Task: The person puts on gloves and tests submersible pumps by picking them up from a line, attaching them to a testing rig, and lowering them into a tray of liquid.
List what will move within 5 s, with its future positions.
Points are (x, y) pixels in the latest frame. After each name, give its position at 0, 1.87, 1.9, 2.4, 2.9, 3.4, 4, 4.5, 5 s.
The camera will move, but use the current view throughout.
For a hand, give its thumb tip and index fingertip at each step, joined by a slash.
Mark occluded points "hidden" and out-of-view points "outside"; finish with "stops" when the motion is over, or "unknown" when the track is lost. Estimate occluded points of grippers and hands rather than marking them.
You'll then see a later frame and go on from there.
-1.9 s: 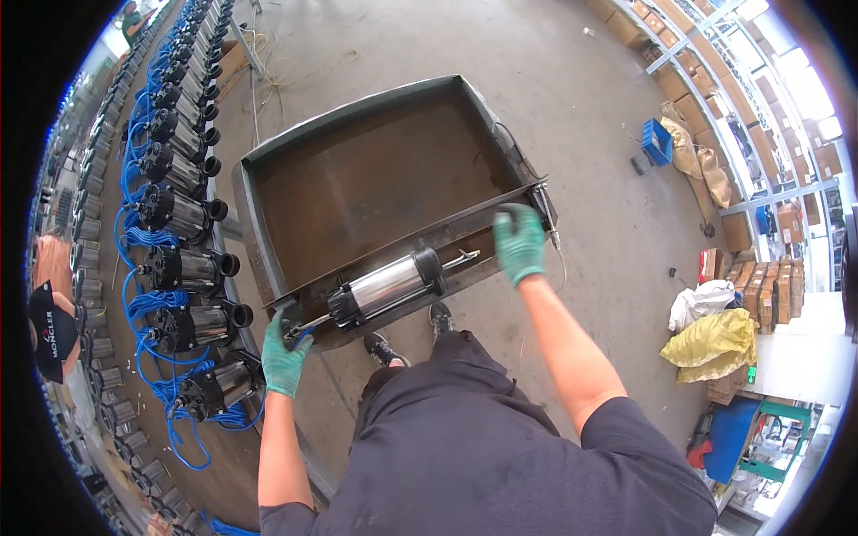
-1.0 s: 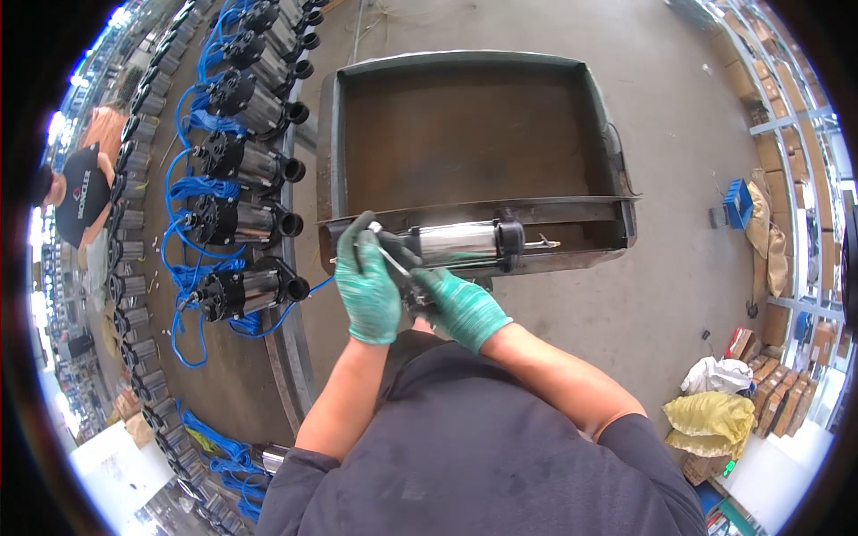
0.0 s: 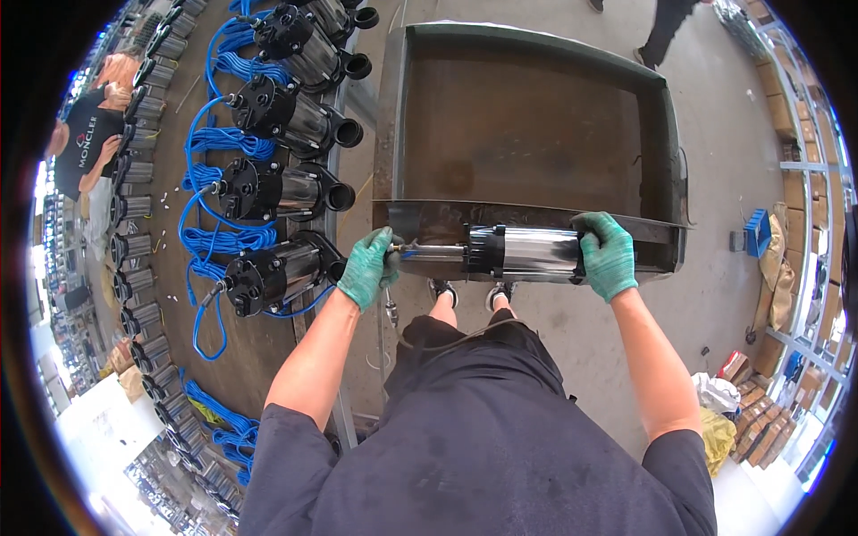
steel and black submersible pump: (534, 252) (527, 244) (527, 244) (533, 243) (551, 238) (577, 162) (533, 158) (528, 157) (522, 156)
metal air nozzle with hose: (390, 297) (676, 251) stops
metal tube test fitting: (432, 249) (428, 243) (428, 243) (428, 243) (435, 224) (497, 147) (474, 146) (460, 146) (460, 146)
left hand: (385, 229)/(397, 240) (388, 286)/(369, 260) (388, 289)/(369, 263) (394, 310)/(387, 296) (453, 282)/(472, 269) (425, 182)/(419, 184) (436, 170)/(431, 166) (433, 172)/(428, 174) (428, 173)/(420, 172)
right hand: (588, 235)/(578, 221) (663, 268)/(670, 265) (663, 269)/(671, 263) (586, 242)/(582, 226) (620, 232)/(612, 230) (620, 158)/(621, 152) (566, 153)/(570, 138) (615, 171)/(617, 163) (648, 178)/(649, 189)

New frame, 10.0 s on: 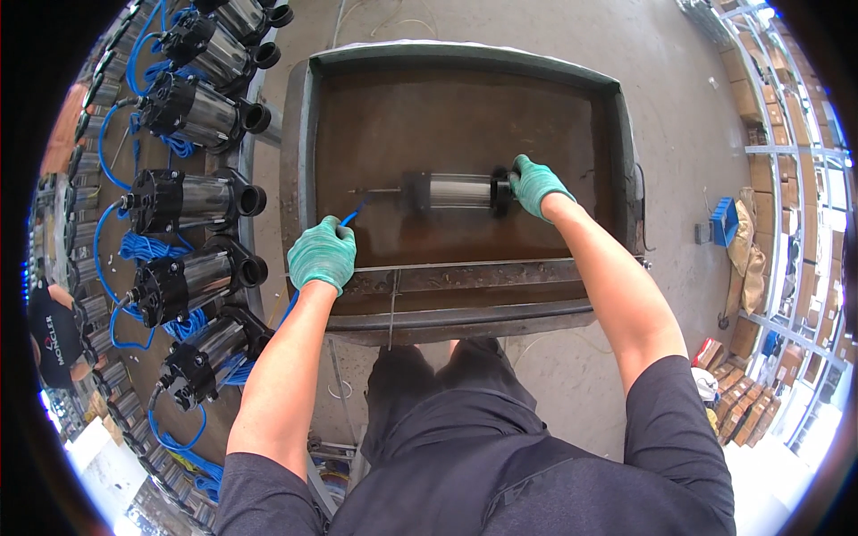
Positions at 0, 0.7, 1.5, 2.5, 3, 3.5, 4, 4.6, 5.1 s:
steel and black submersible pump: (457, 192) (452, 192) (464, 320) (454, 312) stops
metal tube test fitting: (378, 192) (378, 193) (324, 310) (348, 309) (348, 308) (351, 318) (354, 311) (350, 321) (350, 320)
right hand: (512, 179)/(518, 171) (497, 190)/(510, 168) (551, 289)/(553, 266) (512, 302)/(520, 281) (512, 302)/(520, 283) stops

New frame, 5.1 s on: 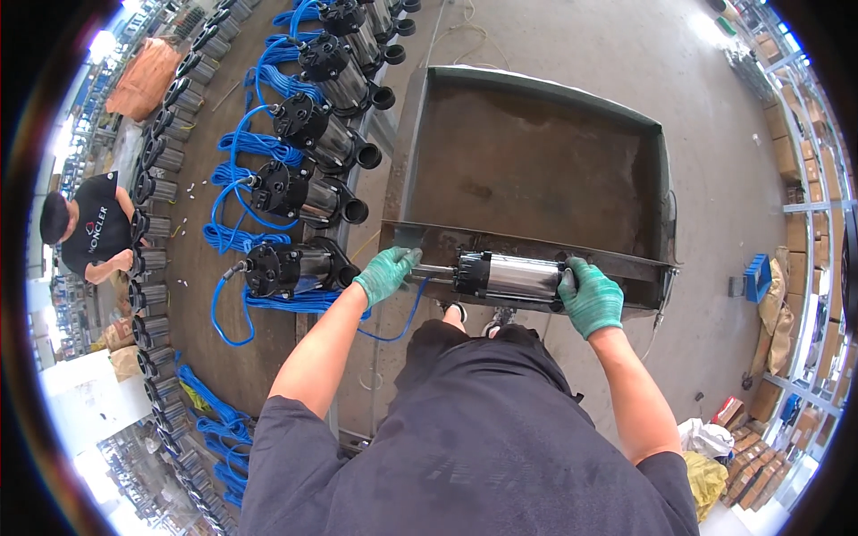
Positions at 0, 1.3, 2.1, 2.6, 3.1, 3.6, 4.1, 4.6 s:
steel and black submersible pump: (516, 276) (511, 275) (502, 270) (503, 272) (502, 271) (499, 271) (502, 270) (532, 281)
metal tube test fitting: (429, 269) (392, 237) stops
metal tube test fitting: hidden (587, 294) (584, 294) (587, 294) (577, 292) (581, 293) (587, 294) (657, 303)
left hand: (421, 253)/(417, 266) (464, 292)/(449, 257) (463, 293)/(444, 257) (464, 293)/(442, 256) (465, 292)/(442, 257) (459, 292)/(438, 256) (394, 286)/(392, 294) (430, 284)/(432, 299)
right hand: (567, 272)/(572, 262) (592, 284)/(593, 298) (582, 288)/(581, 308) (591, 291)/(584, 287) (576, 299)/(570, 280) (585, 292)/(579, 274) (586, 301)/(579, 283) (656, 300)/(662, 295)

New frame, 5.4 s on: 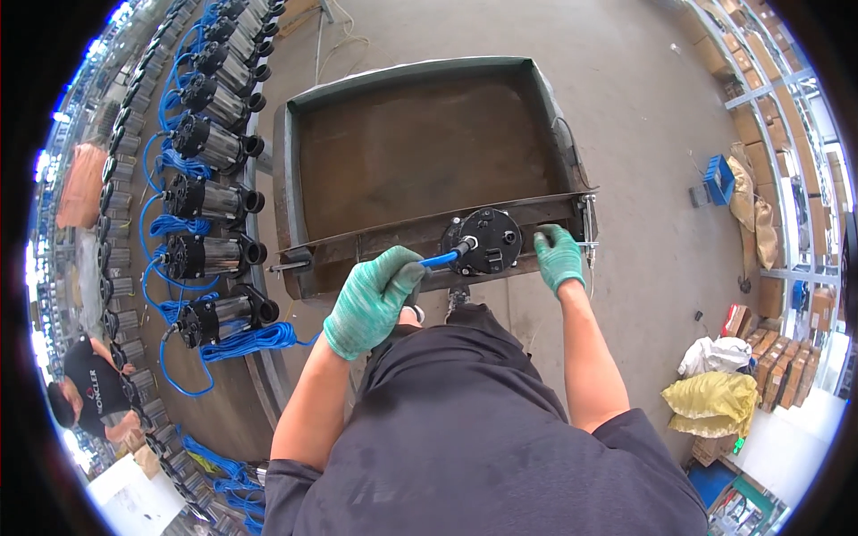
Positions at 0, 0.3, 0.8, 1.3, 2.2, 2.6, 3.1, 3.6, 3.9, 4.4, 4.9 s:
steel and black submersible pump: (461, 249) (480, 243) (488, 236) (415, 258) (395, 268) (271, 377) (233, 377) stops
steel and black submersible pump: (225, 318) (225, 318) (225, 318) (225, 318) (225, 318) (225, 318) (225, 318) (225, 318) (225, 318) (284, 317) (401, 273)
bundle of blue cable: (252, 340) (252, 340) (252, 340) (252, 340) (248, 380) (218, 470) (163, 417) (190, 385) stops
right hand: (539, 235)/(541, 229) (517, 232)/(521, 229) (518, 228)/(521, 224) (474, 237)/(465, 225) (435, 256)/(422, 247) (281, 361)/(286, 358) (230, 375)/(242, 371) (358, 277)/(362, 279) (378, 273)/(376, 277) (354, 299)/(352, 279) (458, 260)/(456, 244)

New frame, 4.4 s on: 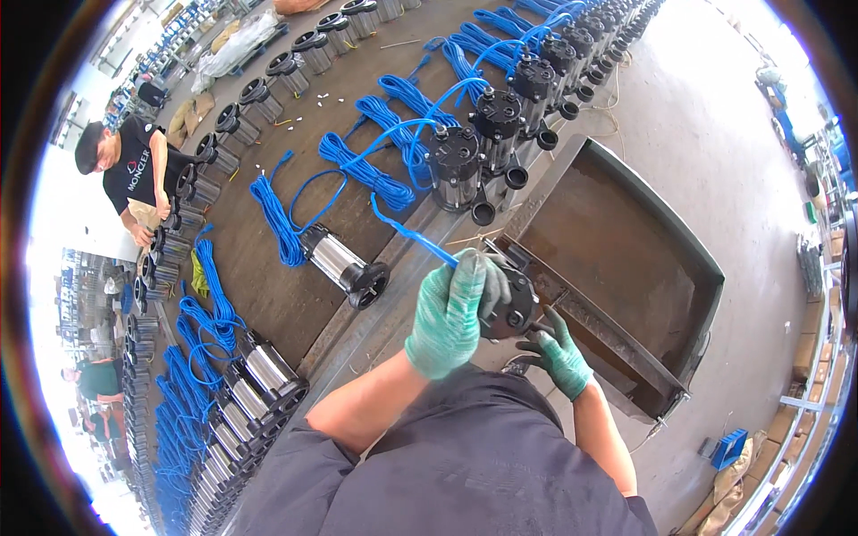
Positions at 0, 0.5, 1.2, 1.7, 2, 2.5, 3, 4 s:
steel and black submersible pump: (507, 301) (573, 343) (560, 326) (551, 318) stops
metal tube test fitting: (663, 420) (663, 420) (663, 420) (656, 417) (655, 391) (620, 373) stops
left hand: (475, 254)/(490, 296) (514, 284)/(518, 296) (533, 306)/(523, 292) (540, 319)/(526, 293) stops
right hand: (546, 334)/(544, 315) (617, 372)/(620, 359) (644, 397)/(649, 400) (658, 416)/(659, 415) (651, 403)/(649, 395) (619, 374)/(615, 367) (620, 365)/(616, 366) (627, 364)/(613, 363)

